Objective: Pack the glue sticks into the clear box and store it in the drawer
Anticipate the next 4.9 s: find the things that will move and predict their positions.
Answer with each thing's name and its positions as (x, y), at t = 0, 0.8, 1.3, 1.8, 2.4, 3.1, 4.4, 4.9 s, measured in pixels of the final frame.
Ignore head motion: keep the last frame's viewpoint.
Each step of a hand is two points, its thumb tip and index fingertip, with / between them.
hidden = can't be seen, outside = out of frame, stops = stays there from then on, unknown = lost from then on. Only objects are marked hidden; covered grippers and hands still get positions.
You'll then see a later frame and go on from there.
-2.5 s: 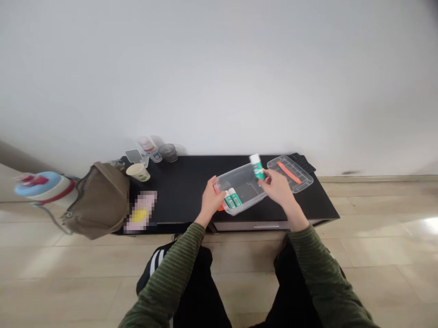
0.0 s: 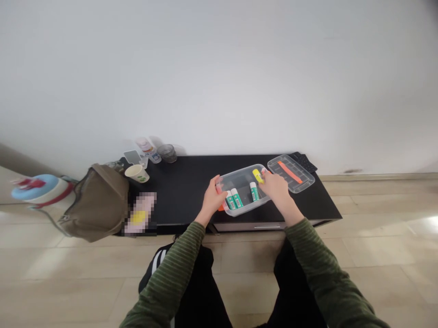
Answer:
clear plastic box with orange latches: (244, 189) (247, 190) (247, 191) (250, 190) (251, 189) (251, 194) stops
clear lid with orange handle: (291, 173) (291, 173) (291, 173) (291, 173) (276, 176) (252, 182) (251, 187) (252, 187)
yellow glue stick: (258, 176) (260, 197) (262, 191) (264, 194) stops
left hand: (225, 194)/(220, 176) (227, 194)/(224, 175) (227, 194)/(224, 175) (227, 194)/(223, 175) (224, 189)/(223, 178) (229, 181)/(227, 177) (230, 190)/(232, 186) (231, 191)/(230, 186)
right hand: (262, 183)/(264, 179) (262, 193)/(262, 192) (265, 187)/(262, 188) (289, 190)/(290, 188) unknown

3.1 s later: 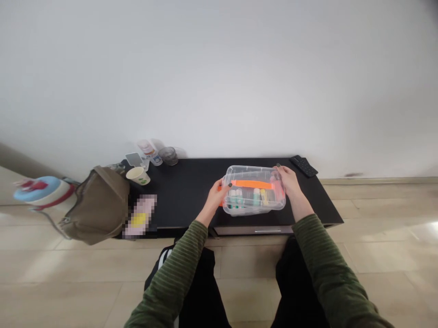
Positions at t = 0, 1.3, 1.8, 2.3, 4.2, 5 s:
clear plastic box with orange latches: (252, 197) (252, 197) (252, 197) (252, 195) (239, 211) (257, 269)
clear lid with orange handle: (253, 185) (252, 190) (252, 189) (252, 189) (239, 204) (256, 258)
white drawer with metal handle: (268, 231) (268, 231) (268, 231) (268, 231) (272, 246) (286, 298)
left hand: (230, 184)/(228, 180) (231, 193)/(233, 189) (232, 194)/(230, 189) (231, 193)/(230, 185) (214, 212)/(209, 200) (229, 270)/(217, 248)
right hand: (275, 165)/(274, 169) (274, 187)/(272, 190) unknown

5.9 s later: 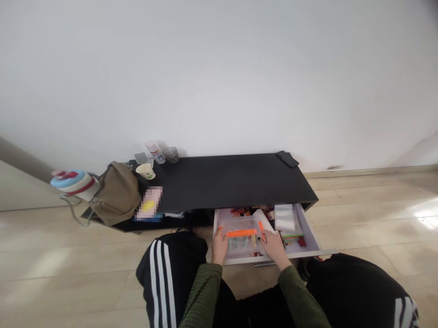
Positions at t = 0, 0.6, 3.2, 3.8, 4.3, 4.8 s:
clear plastic box with orange latches: (242, 239) (231, 215) (231, 215) (240, 221) (249, 228) (253, 185)
clear lid with orange handle: (242, 233) (238, 225) hidden hidden (261, 220) (258, 185)
white drawer with metal handle: (270, 260) (267, 245) (260, 224) (263, 253) (265, 251) (258, 220)
left hand: (226, 236)/(226, 227) (232, 241)/(240, 237) (165, 233)/(164, 232) (226, 260)/(229, 266) (237, 261)/(236, 265) (229, 214)/(233, 219)
right hand: (261, 241)/(259, 239) (253, 243)/(252, 251) (254, 234)/(257, 235) unknown

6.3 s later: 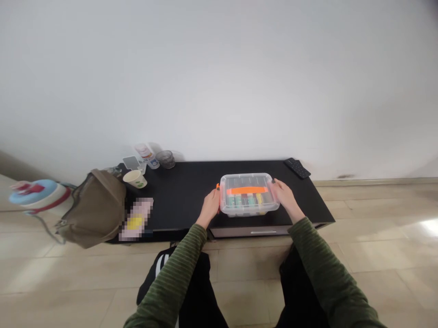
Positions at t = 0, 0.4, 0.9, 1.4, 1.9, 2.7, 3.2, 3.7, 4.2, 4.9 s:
clear plastic box with orange latches: (248, 198) (248, 196) (239, 190) (233, 187) (232, 188) (232, 186) (228, 185) (231, 185) (231, 184) (219, 181)
clear lid with orange handle: (248, 190) (249, 191) (275, 174) (279, 180) (282, 184) stops
green and white glue stick: (245, 201) (245, 201) (245, 201) (245, 201) (245, 201) (245, 201) (245, 201) (229, 196) (218, 192) (245, 208)
yellow glue stick: (259, 200) (259, 200) (259, 200) (259, 200) (259, 200) (259, 200) (238, 187) (228, 187) (220, 187) (244, 199)
left hand: (219, 190)/(221, 200) (219, 188)/(220, 199) (210, 187)/(213, 197) (204, 189)/(208, 197) (205, 190)/(204, 183) (231, 203)/(227, 204) (235, 204)/(229, 207) (236, 207)/(233, 208) (235, 206)/(232, 209) (245, 206)/(245, 198)
right hand: (273, 185)/(270, 182) (272, 188)/(270, 189) (299, 179)/(308, 169) unknown

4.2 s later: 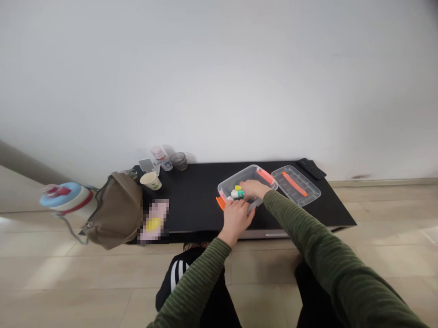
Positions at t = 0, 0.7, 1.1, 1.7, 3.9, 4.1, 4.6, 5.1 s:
clear plastic box with orange latches: (247, 185) (236, 183) (236, 183) (236, 183) (234, 182) (227, 184) stops
green and white glue stick: (230, 199) (230, 199) (230, 199) (230, 199) (222, 190) (243, 169) (265, 213) (282, 194)
green and white glue stick: (239, 194) (266, 211) (267, 209) (280, 196) stops
yellow glue stick: (239, 189) (266, 202) (267, 201) (288, 194) (285, 192) stops
yellow glue stick cap: hidden (263, 201) (264, 199) (266, 203) hidden hidden (278, 194) (278, 194)
white glue stick cap: hidden hidden hidden hidden (219, 187) (243, 158) (257, 210) (257, 207)
left hand: (253, 208)/(249, 210) (264, 208)/(263, 199) (264, 201)/(263, 204) (265, 204)/(262, 207) (236, 205)/(241, 203) (234, 200)/(238, 196) (255, 200)/(253, 211) (259, 209)/(256, 206)
right hand: (246, 199)/(242, 189) (265, 215)/(260, 200) (269, 213)/(266, 203) (280, 205)/(284, 196) (223, 191)/(222, 187) (243, 175)/(241, 166) (264, 213)/(261, 206) (285, 197)/(283, 190)

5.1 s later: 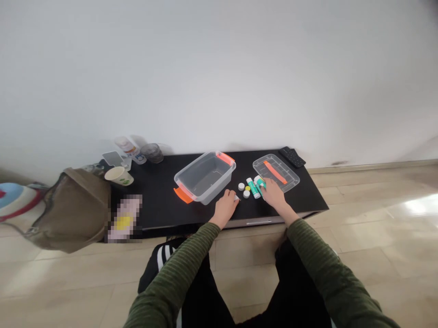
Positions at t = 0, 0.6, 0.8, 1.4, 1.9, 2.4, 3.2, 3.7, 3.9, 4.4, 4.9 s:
green and white glue stick: (261, 184) (260, 180) (260, 182) (259, 184) (259, 184) (259, 183) (255, 180) (249, 185) (249, 186) (248, 188) (266, 178)
white glue stick cap: (246, 194) (246, 194) (246, 194) (246, 194) (246, 194) (242, 191) (237, 182) (235, 181) (236, 183) (236, 183) (259, 175)
white glue stick cap: (236, 198) (240, 192) (239, 190) (238, 189) (236, 188) hidden hidden hidden hidden hidden (235, 189)
left hand: (237, 200)/(235, 197) (245, 201)/(240, 185) (243, 198)/(240, 183) (244, 202)/(245, 194) (226, 176)/(230, 203) (240, 196)/(242, 189) (239, 185)/(236, 183) (235, 181)/(234, 181) (235, 183)/(235, 181) (237, 184)/(237, 181) (236, 193)/(238, 182)
right hand: (263, 186)/(263, 180) (261, 189)/(263, 177) (258, 191)/(262, 178) (255, 204)/(253, 203) (268, 173)/(268, 200) (262, 190)/(261, 189) (257, 189)/(259, 186) (255, 191)/(253, 184) (253, 191)/(251, 184) (251, 192)/(249, 191) (270, 181)/(271, 180)

